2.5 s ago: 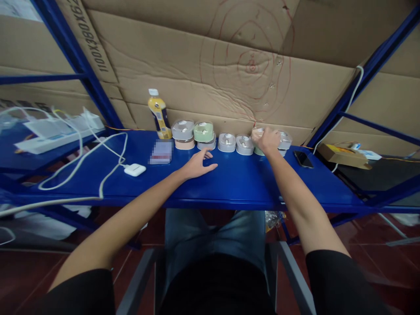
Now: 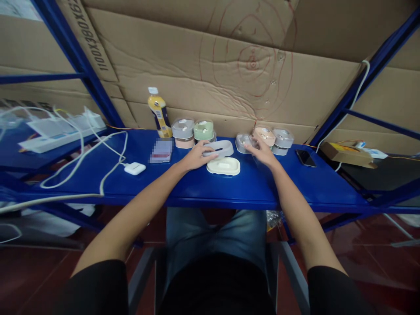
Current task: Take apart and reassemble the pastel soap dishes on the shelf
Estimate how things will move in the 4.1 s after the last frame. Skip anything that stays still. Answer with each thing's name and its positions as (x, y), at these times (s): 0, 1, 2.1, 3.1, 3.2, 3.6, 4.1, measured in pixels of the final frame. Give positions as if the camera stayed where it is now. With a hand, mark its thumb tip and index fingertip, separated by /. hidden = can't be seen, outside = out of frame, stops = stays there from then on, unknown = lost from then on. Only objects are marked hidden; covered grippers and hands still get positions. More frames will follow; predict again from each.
gray soap dish: (219, 149) (225, 159) (226, 161) (227, 142) stops
green soap dish: (204, 129) (204, 129) (204, 129) (205, 128) (206, 128) (213, 126) (223, 161)
left hand: (218, 157)/(217, 155) (227, 176)/(222, 144) (223, 175)/(226, 151) (222, 132)/(208, 123) (221, 131)/(208, 123) (219, 133)/(212, 121) (224, 175)/(228, 150)

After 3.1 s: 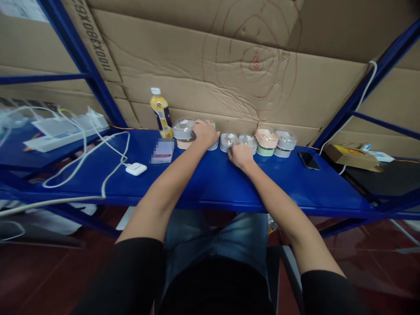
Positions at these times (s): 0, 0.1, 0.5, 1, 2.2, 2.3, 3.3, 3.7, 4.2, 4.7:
green soap dish: (207, 129) (208, 130) (215, 127) (224, 163) (216, 152) (223, 156) (226, 163) (228, 162) (246, 135) (247, 136)
gray soap dish: (213, 145) (213, 145) (213, 145) (213, 145) (213, 145) (213, 145) (213, 145) (213, 145) (209, 141) (204, 149)
clear soap dish lid: hidden hidden hidden (226, 160) (250, 150) (249, 146) (228, 160) (228, 160) hidden hidden
left hand: (224, 133)/(210, 124) (223, 132)/(210, 124) (221, 134)/(214, 123) (225, 177)/(229, 152) (217, 162)/(213, 157) (222, 166)/(221, 152) (227, 178)/(225, 149) (223, 176)/(223, 149) (218, 151)/(220, 137) (214, 154)/(208, 145)

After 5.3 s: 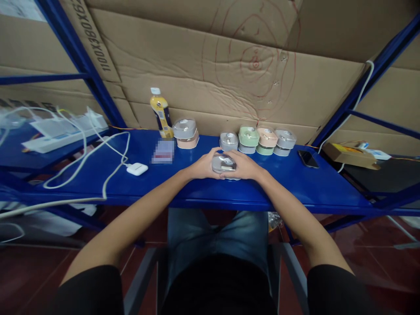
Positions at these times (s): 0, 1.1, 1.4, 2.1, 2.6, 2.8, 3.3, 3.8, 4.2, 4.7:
gray soap dish: (224, 163) (209, 150) (213, 147) (225, 161) (224, 161) (224, 161) (202, 156) (212, 139) stops
gray soap dish: (184, 129) (184, 129) (184, 129) (184, 129) (184, 129) (184, 129) (184, 129) (184, 129) (187, 128) (206, 126)
clear soap dish lid: (225, 161) (250, 161) (251, 160) (226, 159) (225, 158) (225, 158) hidden hidden hidden hidden
left hand: (225, 179)/(224, 149) (212, 155)/(207, 151) (215, 157)/(209, 149) (224, 176)/(222, 149) (224, 177)/(221, 149) (225, 176)/(223, 150) (209, 161)/(191, 150) (214, 145)/(204, 137) (197, 132)/(177, 119) (210, 139)/(195, 118)
right hand: (220, 178)/(219, 154) (249, 171)/(247, 154) (250, 171)/(248, 153) (224, 173)/(219, 153) (222, 172)/(216, 154) (222, 172)/(216, 154) (221, 164)/(223, 148) (223, 164)/(225, 153) (223, 164)/(225, 155) (227, 155)/(232, 140)

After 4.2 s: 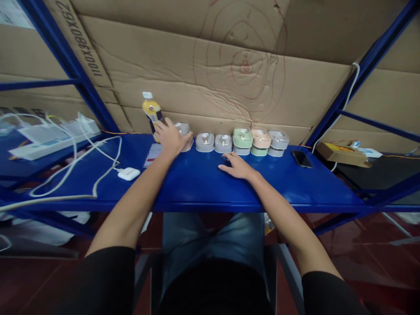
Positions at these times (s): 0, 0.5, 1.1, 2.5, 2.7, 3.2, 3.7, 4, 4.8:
gray soap dish: (180, 131) (198, 129) (222, 164) (220, 163) (221, 163) (221, 163) (222, 165) (215, 132) (224, 135)
clear soap dish lid: hidden hidden (222, 161) (243, 150) (226, 158) (223, 161) (223, 162) hidden hidden
left hand: (191, 134)/(170, 122) (203, 141)/(187, 121) (219, 180)/(220, 150) (220, 175)/(217, 151) (221, 177)/(217, 150) (221, 178)/(217, 150) (219, 179)/(219, 153) (219, 143)/(204, 130) (195, 139)/(180, 128)
right hand: (217, 167)/(220, 157) (221, 157)/(226, 142) (218, 170)/(219, 152) (239, 163)/(236, 145) (226, 171)/(220, 151) (221, 175)/(216, 154) (223, 177)/(219, 154) (252, 135)/(245, 138) (248, 137)/(243, 146)

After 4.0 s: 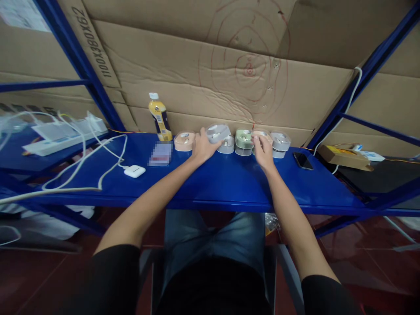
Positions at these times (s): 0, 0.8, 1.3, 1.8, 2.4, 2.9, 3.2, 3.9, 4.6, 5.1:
gray soap dish: (218, 133) (226, 136) stops
pink soap dish: (184, 141) (184, 140) (190, 124) (226, 165) (227, 163) (217, 156) (225, 163) (227, 164) (208, 133) (208, 134)
gray soap dish: (281, 141) (281, 141) (281, 141) (281, 141) (281, 141) (281, 141) (281, 141) (281, 141) (281, 141) (272, 141)
gray soap dish: (279, 153) (279, 153) (279, 153) (279, 153) (279, 153) (279, 153) (279, 153) (279, 153) (279, 153) (270, 153)
clear soap dish lid: hidden hidden hidden (226, 162) (248, 143) (247, 151) (237, 157) (229, 161) hidden hidden
left hand: (221, 144)/(207, 131) (198, 140)/(183, 129) (196, 138)/(183, 123) (223, 178)/(229, 154) (224, 172)/(228, 167) (216, 161)/(214, 161) (225, 173)/(223, 156) (227, 178)/(225, 149) (213, 145)/(196, 128) (214, 132)/(203, 127)
right hand: (253, 136)/(247, 139) (249, 138)/(245, 147) (245, 141)/(243, 145) (222, 179)/(220, 153) (242, 146)/(249, 139) (239, 155)/(245, 146) (232, 166)/(231, 146) (224, 175)/(221, 155) (264, 134)/(259, 135) unknown

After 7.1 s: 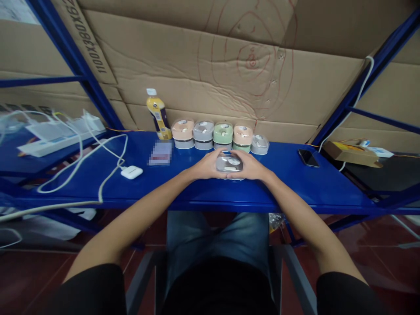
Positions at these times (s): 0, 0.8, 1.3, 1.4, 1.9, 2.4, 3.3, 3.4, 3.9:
gray soap dish: (230, 162) (225, 157) (211, 153) (214, 152) (230, 162) (232, 165) (275, 144) stops
gray soap dish: (260, 144) (260, 144) (260, 144) (260, 144) (260, 144) (260, 144) (260, 144) (260, 144) (262, 157)
clear soap dish lid: (230, 159) (258, 151) (253, 159) (253, 157) (232, 159) (233, 163) hidden hidden hidden
left hand: (228, 178)/(228, 149) (222, 162)/(222, 162) (211, 161)/(205, 157) (213, 161)/(209, 152) (231, 177)/(227, 147) (230, 180)/(227, 150) (228, 175)/(228, 158) stops
right hand: (227, 179)/(226, 154) (253, 161)/(254, 149) (253, 172)/(250, 156) (251, 168)/(250, 152) (229, 175)/(223, 152) (233, 176)/(230, 155) (270, 153)/(283, 140) (266, 152)/(275, 137) (256, 162)/(263, 153)

